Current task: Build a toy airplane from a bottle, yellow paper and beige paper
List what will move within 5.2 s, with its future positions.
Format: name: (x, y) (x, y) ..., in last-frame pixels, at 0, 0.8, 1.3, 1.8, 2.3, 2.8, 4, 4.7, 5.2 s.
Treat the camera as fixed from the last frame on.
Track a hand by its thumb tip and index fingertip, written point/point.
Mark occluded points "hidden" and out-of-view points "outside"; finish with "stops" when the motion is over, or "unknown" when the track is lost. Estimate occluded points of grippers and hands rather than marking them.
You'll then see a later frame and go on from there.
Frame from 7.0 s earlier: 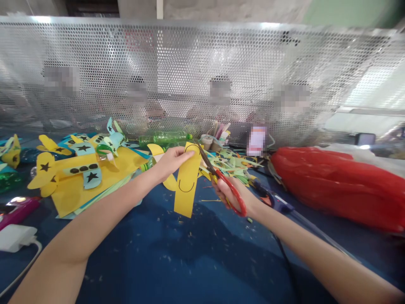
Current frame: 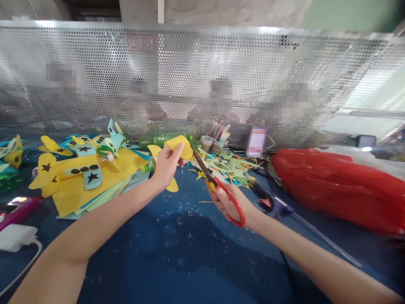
yellow paper strip: (180, 147) (188, 150) (189, 152) (190, 153) (199, 167) (189, 158) (192, 153) (188, 153) (177, 143)
red and yellow scissors: (214, 184) (216, 185) (216, 184) (216, 182) (228, 174) (220, 176) (217, 178) (213, 179) (199, 169)
left hand: (186, 141)/(185, 153) (197, 149)/(194, 160) (199, 151)/(195, 162) (198, 151)/(196, 162) (205, 166)/(204, 164) (188, 146)/(188, 147) (190, 153)/(195, 145) (185, 150)/(192, 146) (174, 143)/(181, 139)
right hand: (208, 185)/(218, 199) (216, 187)/(205, 201) (214, 186)/(213, 197) (212, 180)/(216, 196) (204, 182)/(219, 181) (201, 189)/(214, 187) (217, 174)/(208, 188) (215, 175)/(202, 191) (196, 160)/(189, 181)

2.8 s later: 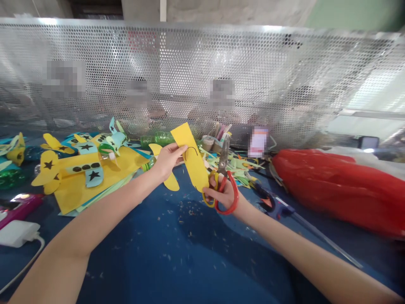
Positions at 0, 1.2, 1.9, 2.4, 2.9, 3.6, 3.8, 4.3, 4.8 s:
yellow paper strip: (191, 157) (194, 152) (190, 152) (179, 142) (184, 146) (185, 146) (185, 146) (187, 148) (187, 149)
red and yellow scissors: (221, 176) (219, 178) (215, 179) (201, 168) (200, 168) (200, 168) (201, 168) stops
left hand: (190, 145)/(190, 146) (192, 152)/(196, 144) (187, 149)/(194, 145) (176, 141)/(182, 138) (181, 145)/(180, 129) (180, 146)/(182, 131) (181, 145)/(182, 131) (183, 147)/(183, 133) (185, 148)/(183, 135)
right hand: (202, 188)/(215, 186) (218, 173)/(209, 187) (217, 174)/(204, 190) (198, 159)/(191, 180) (198, 162)/(193, 181) (196, 163)/(195, 182) (198, 162)/(201, 184) (201, 159)/(203, 182) (201, 159)/(203, 183)

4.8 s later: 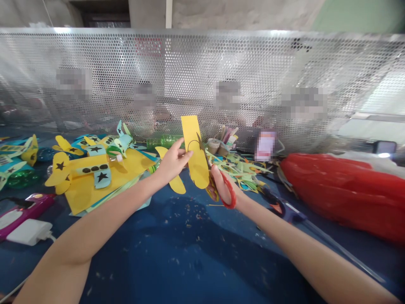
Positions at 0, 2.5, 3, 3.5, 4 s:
yellow paper strip: (195, 152) (187, 146) (193, 137) (191, 139) (180, 146)
left hand: (193, 151)/(190, 138) (180, 145)/(183, 136) (203, 155)/(198, 179) (195, 149)/(195, 163) (181, 142)/(184, 163)

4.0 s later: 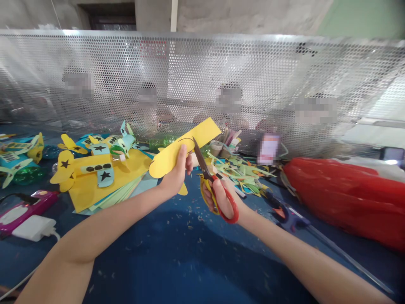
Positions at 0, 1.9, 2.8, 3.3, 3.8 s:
yellow paper strip: (184, 147) (186, 151) (181, 143) (179, 138) (178, 135)
left hand: (185, 143)/(187, 164) (192, 144)/(188, 164) (190, 142)/(184, 157) (188, 139)/(183, 154) (189, 136)/(187, 148)
right hand: (211, 177)/(211, 198) (213, 173)/(215, 192) (212, 171)/(217, 191) (211, 172)/(216, 191) (209, 172)/(213, 194)

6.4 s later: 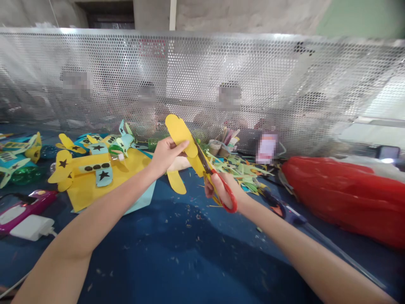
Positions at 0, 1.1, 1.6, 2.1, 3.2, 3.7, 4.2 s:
yellow paper strip: (182, 138) (190, 144) (191, 145) (189, 146) (194, 152) stops
left hand: (192, 141)/(190, 143) (200, 152)/(199, 152) (194, 141)/(193, 147) (194, 141)/(192, 149) (199, 148)/(195, 156) (200, 150)/(200, 156) (200, 150)/(199, 156)

